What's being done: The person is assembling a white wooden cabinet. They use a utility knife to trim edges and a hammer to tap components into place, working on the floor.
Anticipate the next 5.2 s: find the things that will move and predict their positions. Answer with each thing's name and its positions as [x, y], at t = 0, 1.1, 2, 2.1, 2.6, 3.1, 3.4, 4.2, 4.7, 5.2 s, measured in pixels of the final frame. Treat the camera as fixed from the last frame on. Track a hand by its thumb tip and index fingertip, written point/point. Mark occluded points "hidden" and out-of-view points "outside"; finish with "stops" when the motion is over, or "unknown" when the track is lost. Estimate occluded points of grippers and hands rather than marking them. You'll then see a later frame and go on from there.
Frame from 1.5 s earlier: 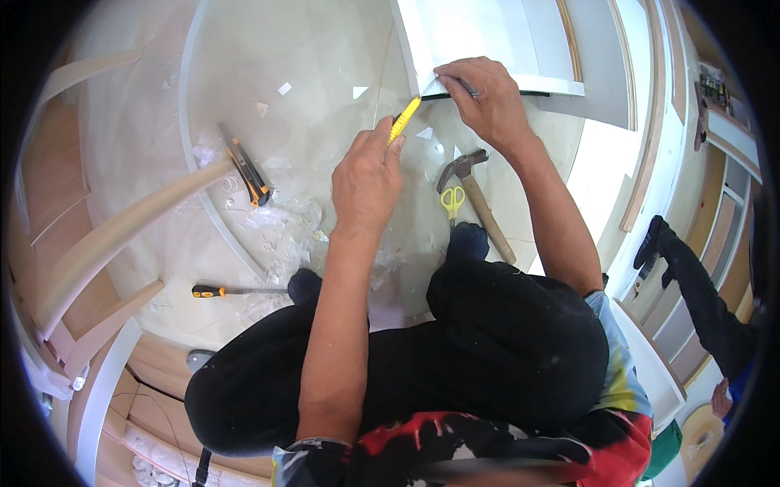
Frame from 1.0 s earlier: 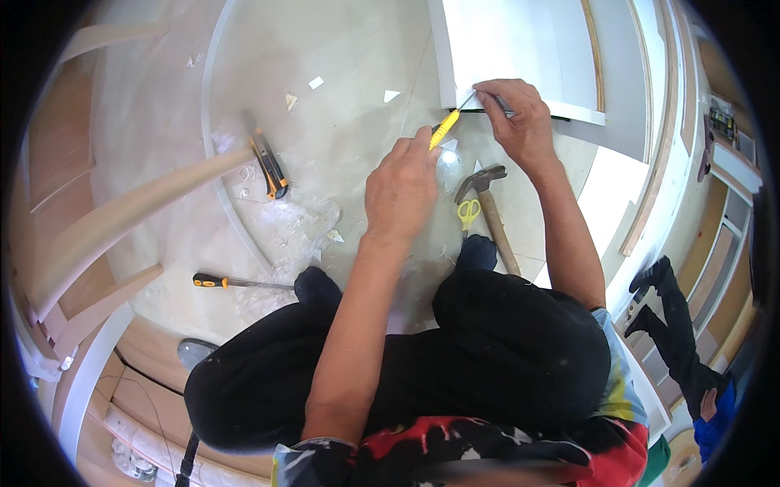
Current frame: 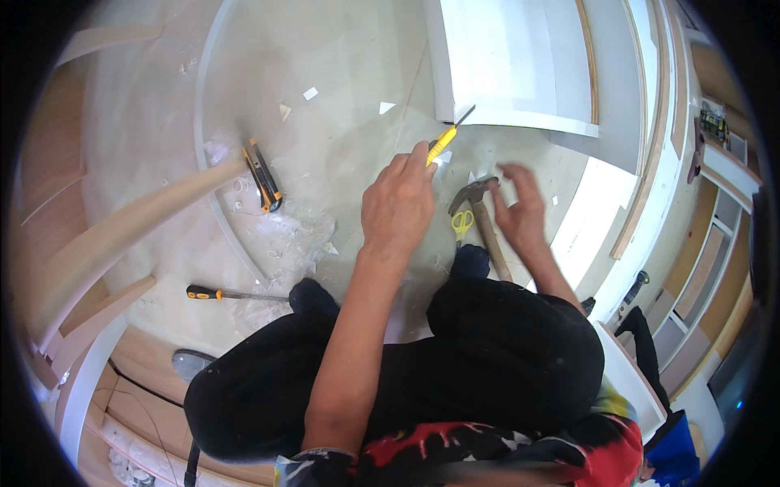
yellow utility knife: [440, 146] [437, 142] [433, 143] [434, 144] [431, 140] [428, 137] [427, 141] [422, 137] stops
claw hammer with wooden handle: [484, 223] [522, 150] [542, 155] [540, 159] [508, 146] [531, 146] [512, 145] [541, 142] [518, 146] [529, 143]
left hand: [430, 170]/[424, 148] [427, 166]/[420, 145] [426, 165]/[417, 143] [427, 164]/[418, 142] [425, 161]/[417, 141] [422, 160]/[414, 139] [421, 159]/[412, 140] stops
right hand: [493, 186]/[501, 167] [511, 179]/[524, 153] [522, 173]/[536, 150] [519, 175]/[533, 156] [500, 163]/[510, 147] [512, 165]/[523, 154] [502, 161]/[517, 163] [511, 154]/[528, 155] [501, 148]/[517, 146] [500, 153]/[516, 154]

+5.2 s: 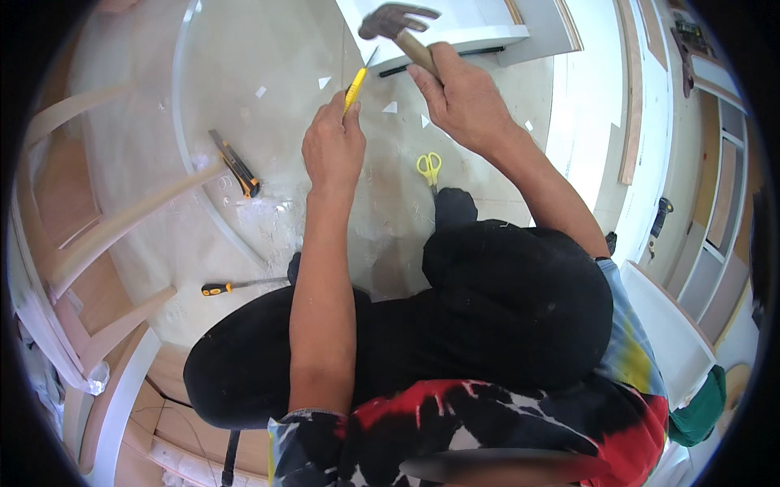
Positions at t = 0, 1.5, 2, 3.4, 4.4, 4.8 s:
yellow utility knife: [352, 91] [365, 91] [366, 93] [314, 140] [349, 131] [349, 131]
claw hammer with wooden handle: [417, 54] [415, 67] [433, 64] [496, 193] stops
white wooden drawer: [451, 17] [451, 17] [451, 17] [451, 17] [426, 15] outside
left hand: [353, 111]/[345, 99] [371, 112]/[361, 99] [371, 115]/[362, 101] [336, 163]/[313, 144] [369, 20]/[339, 21] [459, 51]/[401, 27]
right hand: [412, 79]/[434, 77] [422, 83]/[437, 79] [430, 87]/[444, 78] [411, 76]/[416, 91] [526, 53]/[547, 55] [577, 51]/[603, 54]

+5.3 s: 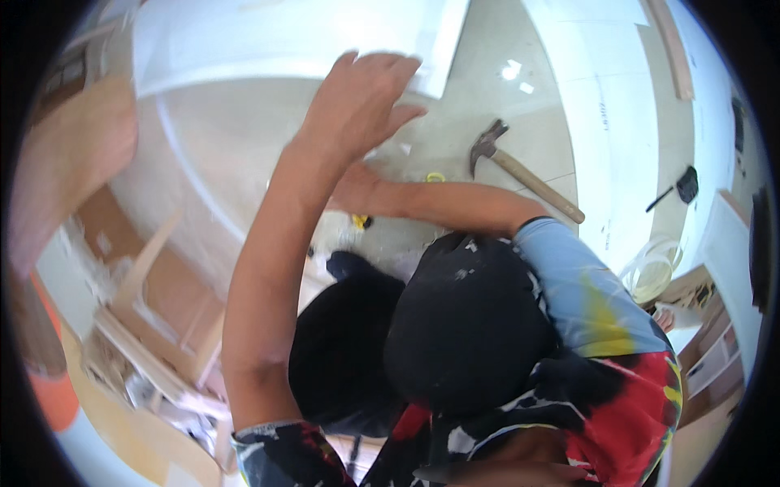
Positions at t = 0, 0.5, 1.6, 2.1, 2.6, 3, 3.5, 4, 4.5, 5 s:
yellow utility knife: [360, 217] [446, 167] [483, 127] [442, 113] [460, 114] [455, 129] [451, 130] [440, 127] [429, 134] [410, 142]
white wooden drawer: [299, 34] [293, 11] outside stops
left hand: [416, 96]/[413, 65] [420, 101]/[411, 92] [413, 89]/[420, 65] [402, 78]/[404, 54] [413, 81]/[416, 62] [395, 81]/[404, 64] [397, 78]/[407, 62] [412, 94]/[420, 62] [407, 79]/[413, 56] [404, 95]/[408, 64]
right hand: [322, 196]/[313, 170] [448, 168]/[439, 155] [479, 94]/[472, 93] [439, 88]/[437, 87] [451, 90]/[447, 89] [447, 102]/[448, 103] [444, 98]/[443, 102] [432, 100]/[431, 102] [419, 103]/[423, 104] [398, 117]/[414, 102]

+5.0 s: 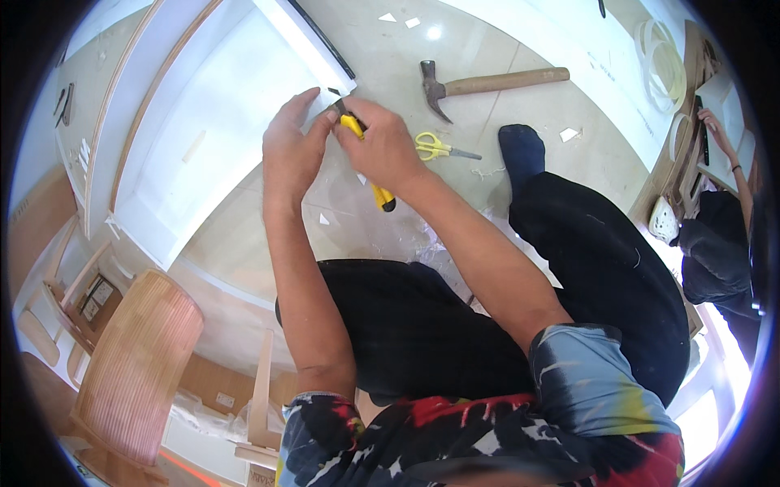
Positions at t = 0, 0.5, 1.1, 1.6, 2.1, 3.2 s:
yellow utility knife: [361, 141] [358, 139] [355, 136] [375, 126] [428, 123] [373, 123]
left hand: [328, 114]/[314, 92] [341, 105]/[314, 93] [334, 96]/[312, 94] [331, 98]/[309, 91] [324, 95]/[307, 87] [322, 97]/[313, 90]
right hand: [342, 133]/[342, 112] [347, 134]/[341, 112] [350, 135]/[345, 107] [366, 128]/[359, 106] [406, 118]/[402, 106] [354, 123]/[360, 126]

